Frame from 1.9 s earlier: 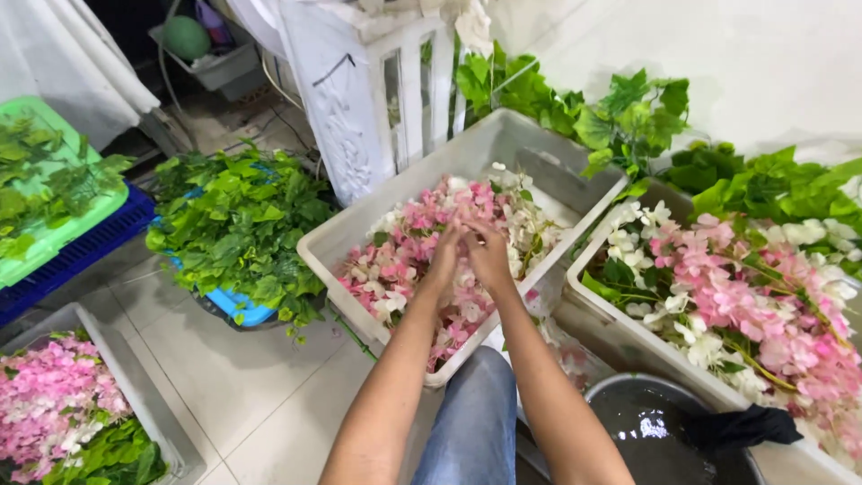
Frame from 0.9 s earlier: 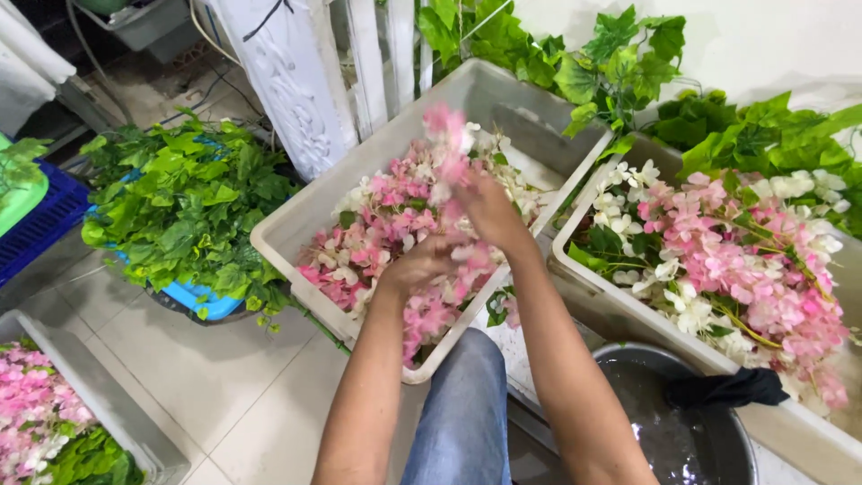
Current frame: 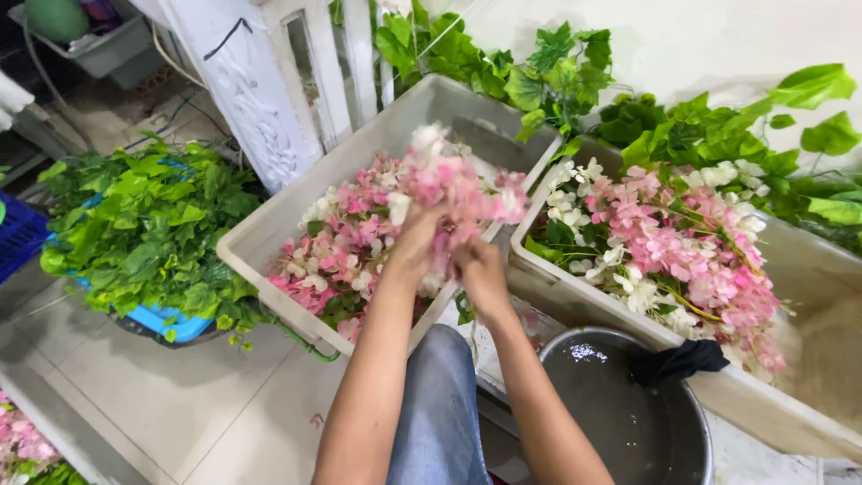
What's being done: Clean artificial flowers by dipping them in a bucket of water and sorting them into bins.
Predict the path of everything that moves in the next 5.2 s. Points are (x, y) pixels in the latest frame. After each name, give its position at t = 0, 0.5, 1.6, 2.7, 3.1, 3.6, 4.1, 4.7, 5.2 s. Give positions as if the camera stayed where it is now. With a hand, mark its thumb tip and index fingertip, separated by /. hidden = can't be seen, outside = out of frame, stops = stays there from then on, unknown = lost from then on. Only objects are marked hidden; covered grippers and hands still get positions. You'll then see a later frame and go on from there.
pink and white artificial flower strand: (451, 199) (564, 214) (826, 375) (664, 275) (660, 263) (699, 289) (696, 283) (680, 299) (686, 278)
black cloth: (680, 362) (680, 362) (680, 362) (680, 362) (680, 362) (680, 362) (677, 363) (672, 394) (675, 415)
left hand: (453, 194)/(452, 197) (588, 229)/(553, 249) outside (714, 387)/(708, 375) (669, 333)/(671, 338) (672, 387)/(677, 375) (662, 375)/(661, 381) (647, 399)/(666, 392) (671, 371)/(674, 373)
right hand: (453, 252)/(446, 275) (582, 265)/(577, 287) (691, 385)/(720, 400) (622, 397)/(627, 408) (669, 445)/(674, 386) (733, 404)/(718, 378) (709, 386)/(733, 377) (731, 401)/(725, 380) (756, 405)/(736, 428)

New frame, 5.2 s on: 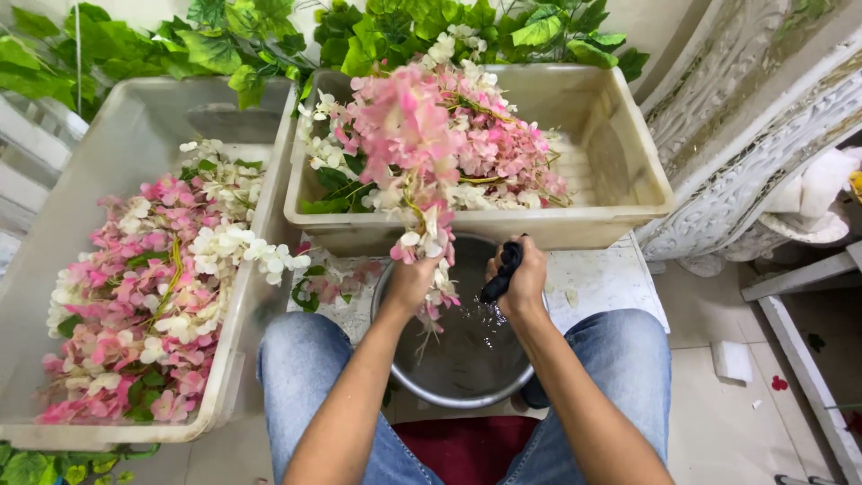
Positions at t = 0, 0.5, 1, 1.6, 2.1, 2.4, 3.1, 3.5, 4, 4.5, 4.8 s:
pink and white artificial flower strand: (412, 162) (444, 184) (450, 180) (409, 178) (405, 183) (397, 174) (381, 173) (408, 170) (376, 166) (348, 161) (425, 157)
black cloth: (502, 271) (522, 264) (492, 270) (448, 250) (512, 230) (451, 253) (448, 278) (490, 277) (468, 311) (479, 305) (499, 288)
left hand: (450, 246)/(454, 247) (469, 260)/(476, 262) (483, 267)/(485, 262) (445, 228)/(461, 225) (448, 225)/(448, 209) (442, 214)/(430, 210) (421, 213)/(448, 213) (447, 229)/(477, 227) (429, 211)/(445, 209) (420, 214)/(427, 235) (453, 233)/(454, 233)
right hand: (521, 229)/(517, 257) (554, 232)/(537, 252) (492, 257)/(484, 271) (458, 286)/(438, 241) (520, 258)/(531, 230) (456, 275)/(444, 256) (469, 312)/(455, 289) (503, 257)/(493, 243) (473, 262)/(452, 280) (478, 258)/(486, 282) (506, 246)/(499, 266)

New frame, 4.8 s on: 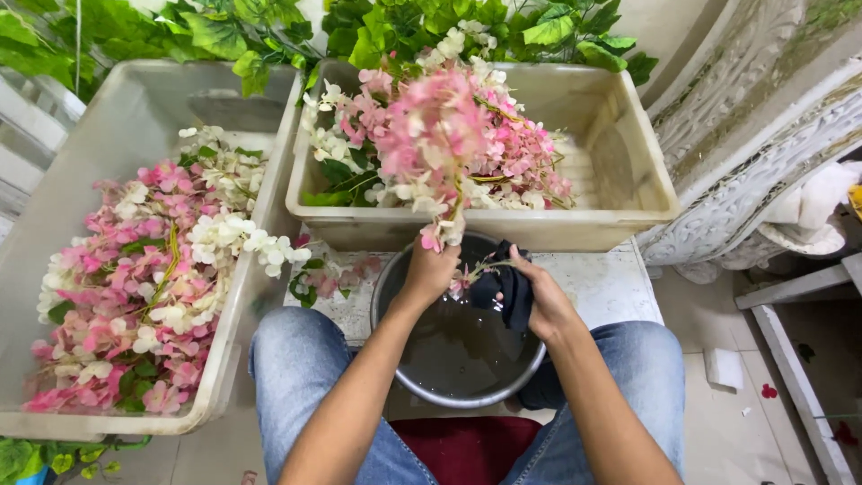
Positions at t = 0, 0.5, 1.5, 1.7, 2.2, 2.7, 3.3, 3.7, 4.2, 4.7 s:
pink and white artificial flower strand: (434, 151) (460, 173) (494, 186) (496, 184) (494, 217) (487, 264) (442, 282) (456, 284) (439, 309) (453, 332)
black cloth: (504, 287) (526, 260) (452, 253) (487, 222) (536, 224) (487, 216) (490, 241) (492, 259) (465, 270) (460, 248)
left hand: (458, 230)/(459, 230) (467, 257)/(473, 248) (457, 268)/(451, 280) (458, 262)/(463, 239) (493, 274)/(491, 293) (461, 289)/(459, 295) (438, 216)/(442, 225) (445, 229)/(444, 228) (429, 221)/(424, 234) (453, 245)/(453, 236)
right hand: (511, 245)/(504, 265) (557, 244)/(547, 233) (451, 259)/(453, 235) (491, 231)/(497, 214) (527, 208)/(469, 222) (486, 242)/(483, 242) (451, 273)/(441, 282) (481, 262)/(495, 250) (488, 256)/(482, 242) (465, 282)/(448, 260)

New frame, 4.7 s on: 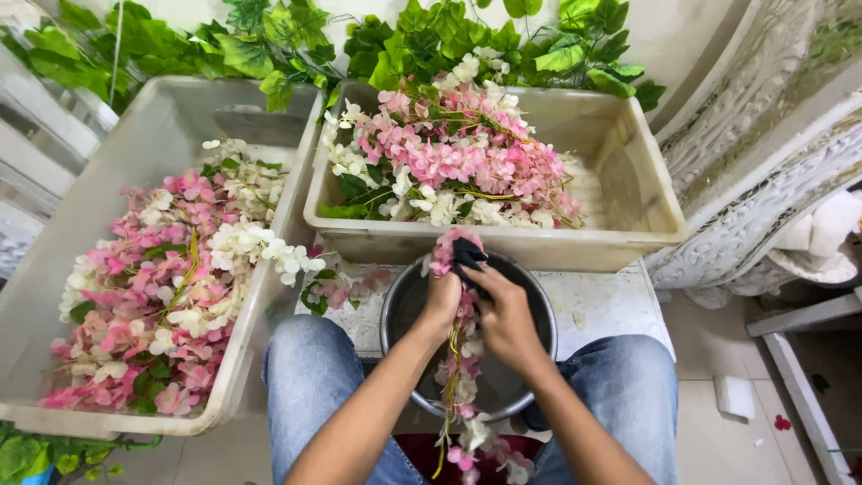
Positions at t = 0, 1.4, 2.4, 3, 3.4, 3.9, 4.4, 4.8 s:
pink and white artificial flower strand: (461, 344) (472, 321) (444, 250) (445, 252) (464, 264) (456, 261) (434, 237) (419, 243)
black cloth: (470, 261) (528, 277) (455, 266) (487, 254) (503, 258) (510, 249) (464, 265) (460, 272)
left hand: (462, 258)/(462, 250) (493, 273)/(458, 218) (431, 260)/(430, 251) (434, 256)/(439, 254) (458, 264)/(458, 267) (453, 257)/(454, 254) (441, 256)/(440, 255) (423, 252)/(423, 255)
right hand: (474, 294)/(458, 272) (508, 262)/(511, 253) (459, 303)/(453, 269) (482, 269)/(492, 239) (511, 258)/(531, 233) (508, 260)/(525, 236) (462, 288)/(461, 256) (451, 301)/(450, 267)

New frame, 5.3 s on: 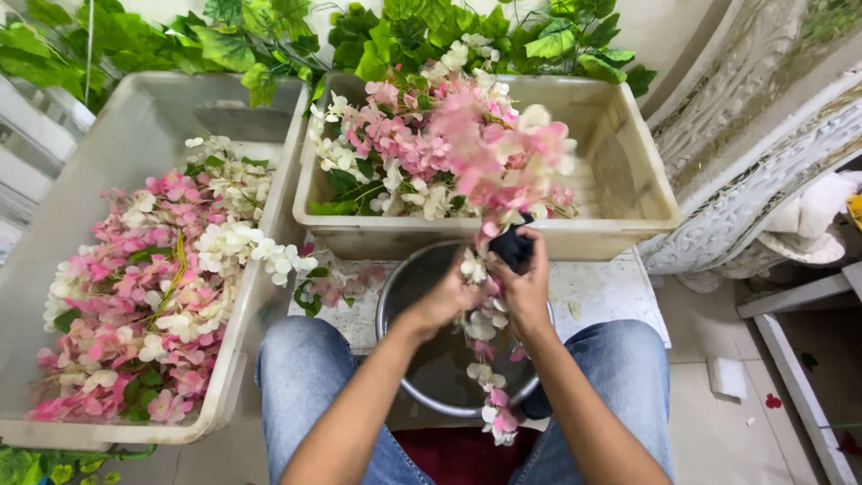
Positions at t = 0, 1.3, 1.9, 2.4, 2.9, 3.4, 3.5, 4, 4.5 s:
pink and white artificial flower strand: (496, 202) (444, 150) (354, 175) (526, 196) (442, 169) (444, 178) (448, 173) (463, 186) (494, 206)
black cloth: (512, 247) (474, 264) (476, 285) (522, 224) (494, 246) (529, 236) (530, 237) (491, 245) (498, 252)
left hand: (496, 298)/(473, 236) (444, 232)/(439, 225) (429, 225)/(419, 246) (499, 283)/(497, 261) (472, 261)/(472, 249) (473, 258)/(469, 253) (461, 263)/(461, 257) (464, 289)/(466, 286) (472, 289)/(469, 288)
right hand: (485, 260)/(513, 232) (463, 290)/(468, 262) (476, 276)/(470, 270) (510, 253)/(524, 242) (477, 258)/(488, 243) (520, 234)/(531, 222) (514, 247)/(529, 231) (476, 257)/(480, 239) (480, 256)/(487, 247)

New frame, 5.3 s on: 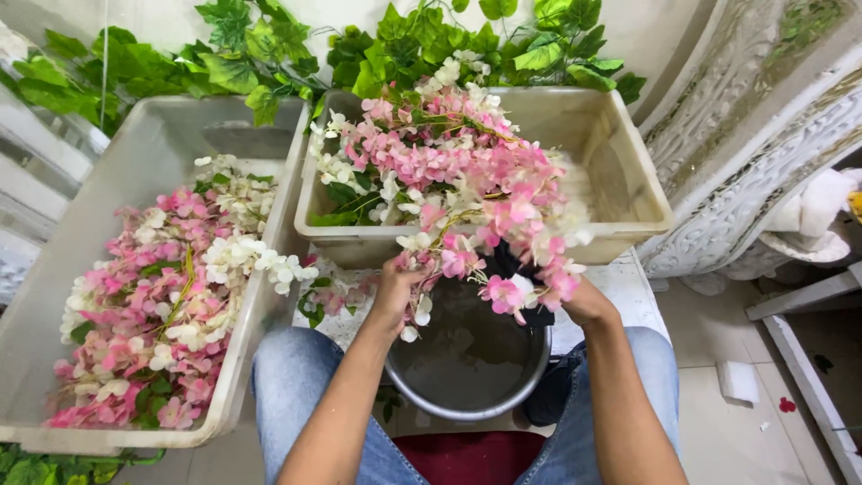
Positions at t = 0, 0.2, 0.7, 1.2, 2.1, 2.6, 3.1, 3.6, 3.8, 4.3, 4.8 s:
pink and white artificial flower strand: (501, 229) (519, 236) (515, 230) (511, 233) (505, 189) (460, 173) (463, 176) (449, 143) (447, 133) (446, 138) (441, 141)
black cloth: (523, 286) (511, 280) (518, 301) (507, 303) (457, 323) stops
left hand: (434, 263)/(418, 259) (443, 286)/(434, 282) (439, 269)/(436, 266) (438, 275)/(434, 268) (471, 283)/(471, 265) (477, 290)/(454, 248) (442, 293)/(438, 263) (472, 223)/(468, 217) (446, 181)/(443, 157) (416, 114)/(420, 110) (434, 166)/(437, 138)
right hand: (519, 279)/(515, 239) (522, 256)/(529, 232) (532, 264)/(518, 222) (506, 254)/(510, 239) (450, 285)/(457, 275) (466, 263)/(473, 246) (436, 266)/(450, 250) (512, 145)/(507, 140) (513, 100)/(506, 104) (446, 155)/(453, 91) (453, 120)/(466, 97)

